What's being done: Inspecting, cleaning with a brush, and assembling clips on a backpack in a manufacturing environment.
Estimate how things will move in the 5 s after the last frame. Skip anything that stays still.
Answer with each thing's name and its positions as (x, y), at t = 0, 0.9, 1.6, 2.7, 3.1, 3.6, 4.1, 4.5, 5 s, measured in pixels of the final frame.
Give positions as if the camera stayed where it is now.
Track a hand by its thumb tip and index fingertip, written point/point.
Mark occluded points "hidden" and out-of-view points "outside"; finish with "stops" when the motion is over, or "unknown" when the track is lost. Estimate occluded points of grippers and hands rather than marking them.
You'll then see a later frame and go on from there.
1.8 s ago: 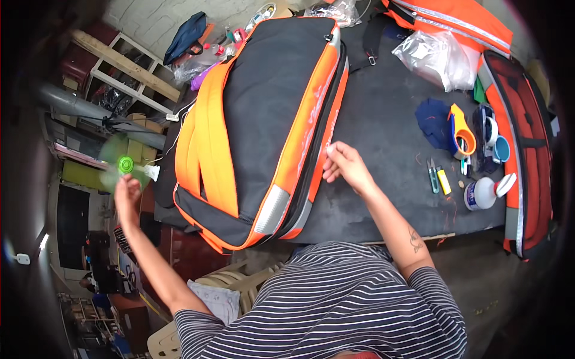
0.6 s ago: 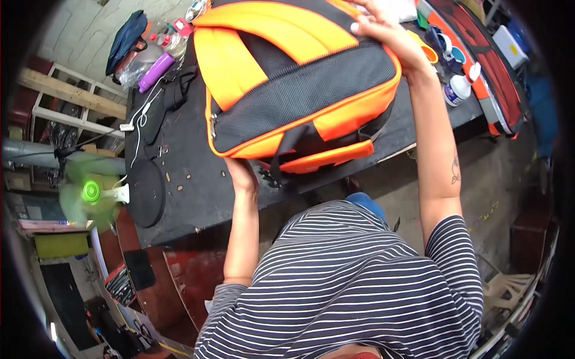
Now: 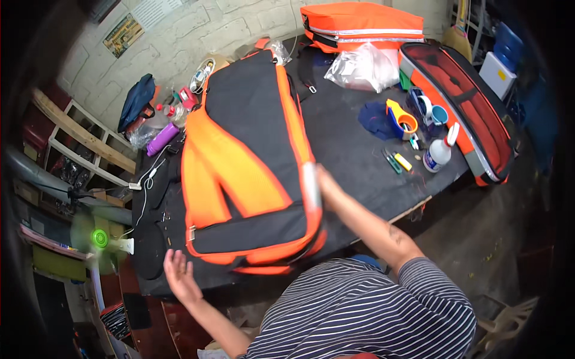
orange and black backpack with shoulder straps: (252, 162) (241, 154) (269, 156) (275, 187) (280, 179) (270, 162) (262, 159) (261, 158) (266, 145)
left hand: (167, 262)/(169, 249) (233, 137)/(227, 124) (222, 106)/(219, 114) (278, 106)/(269, 120) (274, 118)/(266, 127) (237, 108)/(234, 110) (259, 100)/(250, 89) (290, 109)/(286, 97) (287, 68)/(283, 54)
right hand: (305, 167)/(298, 175) (290, 83)/(283, 90) (338, 147)/(330, 147) (261, 145)/(257, 147) (281, 131)/(278, 132) (343, 154)/(336, 150) (321, 159)/(320, 156) (315, 136)/(313, 136) (293, 151)/(291, 149)

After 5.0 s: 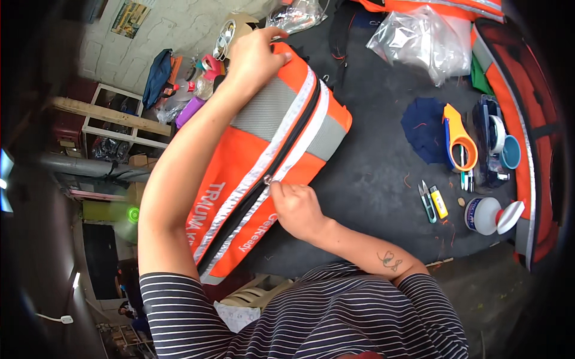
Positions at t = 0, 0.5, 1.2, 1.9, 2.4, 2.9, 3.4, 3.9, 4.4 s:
orange and black backpack with shoulder straps: (261, 162) (270, 162) (249, 185) (227, 208) (219, 224) (221, 217) (216, 215) (212, 226) (240, 234)
left hand: (286, 55)/(281, 32) (313, 115)/(306, 65) (156, 196)/(148, 180) (221, 214)/(234, 199) (249, 242)/(242, 212) (259, 270)/(256, 223) (240, 249)/(233, 230) (241, 256)/(237, 258) (261, 295)/(257, 293)
right hand: (284, 183)/(280, 181) (342, 82)/(340, 83) (362, 212)/(362, 208) (233, 270)/(216, 261) (214, 291)/(215, 289) (169, 325)/(179, 308) (191, 345)/(204, 332) (214, 315)/(235, 300) (267, 314)/(264, 316)

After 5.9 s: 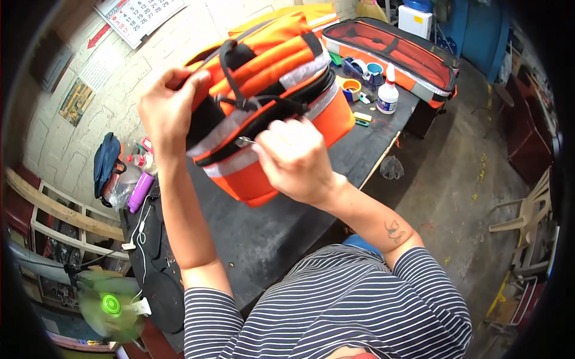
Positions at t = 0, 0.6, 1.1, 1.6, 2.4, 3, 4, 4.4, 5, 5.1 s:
orange and black backpack with shoulder straps: (265, 103) (241, 153) (239, 138) (229, 160) (232, 159) (215, 144) (229, 154) (229, 152) (215, 120) (219, 120)
left hand: (201, 76)/(191, 77) (219, 239)/(213, 234) (301, 203)/(290, 179) (290, 198)/(274, 187) (179, 160)/(173, 157) (152, 109)/(140, 96) (266, 207)/(255, 193) (176, 112)/(184, 114) (190, 31)/(161, 31) (213, 43)/(177, 34)
right hand: (263, 144)/(266, 141) (311, 172)/(310, 171) (302, 154)/(301, 154) (268, 115)/(266, 111) (229, 127)/(230, 117) (216, 43)/(207, 35) (228, 95)/(227, 82) (210, 58)/(213, 49) (190, 25)/(200, 24) (220, 25)/(227, 34)

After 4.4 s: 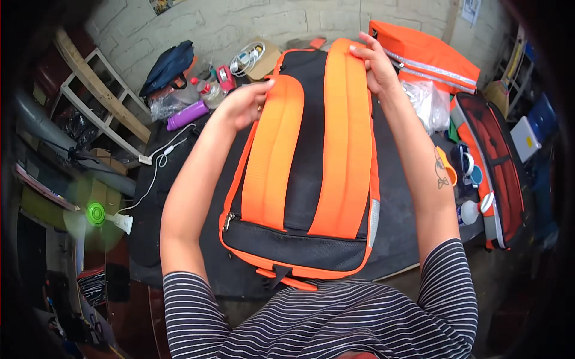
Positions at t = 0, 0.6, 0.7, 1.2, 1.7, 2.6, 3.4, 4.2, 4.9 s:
orange and black backpack with shoulder straps: (304, 166) (319, 154) (327, 168) (331, 176) (307, 168) (330, 152) (332, 146) (333, 151) (328, 151)
left hand: (273, 83)/(281, 89) (362, 10)/outside (388, 58)/outside (344, 231)/(336, 152) (329, 225)/(313, 178) (407, 133)/(393, 80) (434, 151)/(435, 147) (426, 65)/(432, 72) (419, 87)/(414, 97)
right hand: (351, 48)/(357, 37) (369, 4)/(379, 11) (410, 41)/(405, 56) (429, 104)/(408, 98) (410, 87)/(403, 80) (436, 71)/(426, 58) (473, 64)/(450, 47) (437, 89)/(436, 73) (426, 107)/(420, 102)

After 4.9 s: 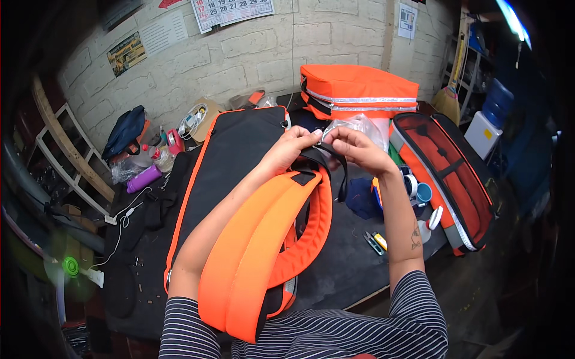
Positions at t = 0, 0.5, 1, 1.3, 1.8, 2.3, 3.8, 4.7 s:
orange and black backpack with shoulder straps: (238, 211) (239, 211) (243, 207) (244, 209) (256, 202) (264, 197) (249, 195) (244, 197)
yellow lighter: (380, 241) (380, 241) (380, 241) (380, 241) (380, 241) (380, 241) (353, 169) (360, 165)
left hand: (320, 132)/(318, 142) (320, 140)/(321, 160) (337, 155)/(323, 158) (348, 160)/(333, 163) (383, 135)/(373, 136) (346, 153)/(336, 154) (334, 150)/(339, 152) (333, 157)/(326, 153)
right hand: (330, 149)/(326, 145) (339, 146)/(339, 153) (337, 169)/(332, 162) (344, 164)/(348, 168) (384, 120)/(387, 124) (371, 143)/(367, 146) (342, 166)/(348, 168) (356, 155)/(352, 153)

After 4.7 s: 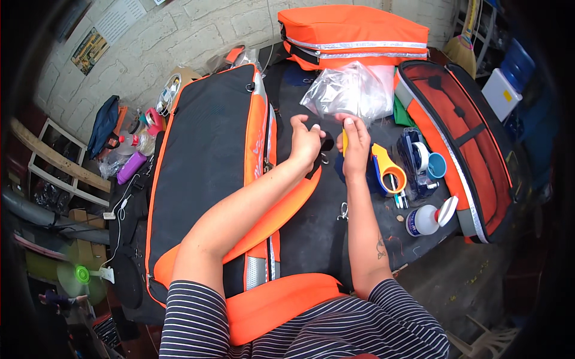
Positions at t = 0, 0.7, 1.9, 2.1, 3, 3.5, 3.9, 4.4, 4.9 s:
yellow lighter: (345, 142) hidden (331, 144) (327, 142) (321, 144) (325, 144) (328, 143) (337, 144) (346, 145)
left hand: (316, 122)/(308, 117) (321, 108)/(328, 119) (309, 109)/(318, 116) (306, 110)/(314, 117) (302, 118)/(310, 125) (303, 112)/(314, 122) (305, 112)/(318, 124) (328, 136)/(323, 131) (316, 127)/(325, 116)
right hand: (344, 121)/(339, 118) (366, 118)/(366, 116) (321, 135)/(329, 135) (318, 135)/(324, 134) (312, 141)/(318, 141) (321, 139)/(326, 143) (319, 139)/(327, 137) (342, 134)/(340, 130) (332, 145)/(338, 140)

